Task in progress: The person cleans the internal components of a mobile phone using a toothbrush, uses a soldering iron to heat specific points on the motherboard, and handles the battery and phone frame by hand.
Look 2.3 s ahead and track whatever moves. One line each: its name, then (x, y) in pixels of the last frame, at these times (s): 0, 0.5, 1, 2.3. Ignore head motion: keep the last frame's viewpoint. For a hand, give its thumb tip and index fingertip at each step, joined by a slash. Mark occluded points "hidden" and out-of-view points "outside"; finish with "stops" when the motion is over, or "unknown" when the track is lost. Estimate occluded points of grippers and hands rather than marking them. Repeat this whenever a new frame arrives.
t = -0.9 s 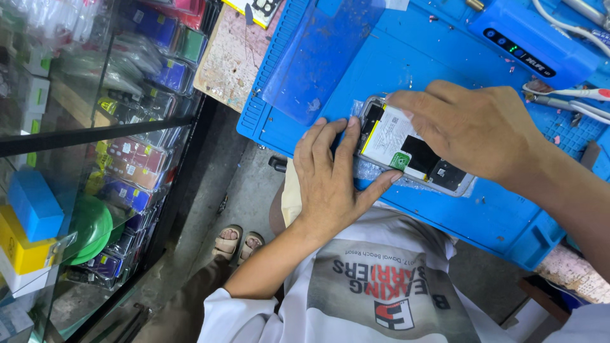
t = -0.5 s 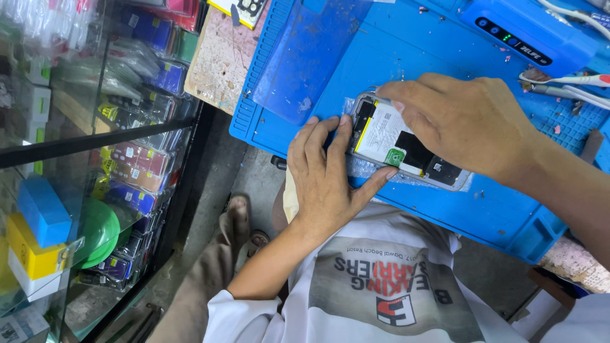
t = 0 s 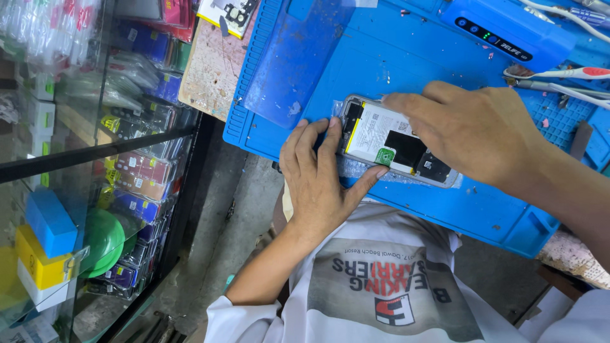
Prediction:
left hand: (382, 171)/(332, 123) (378, 167)/(329, 121) (384, 170)/(336, 123) (425, 168)/(376, 118)
right hand: (413, 127)/(388, 102) (450, 137)/(425, 110) (468, 156)/(444, 123) (473, 120)/(458, 99)

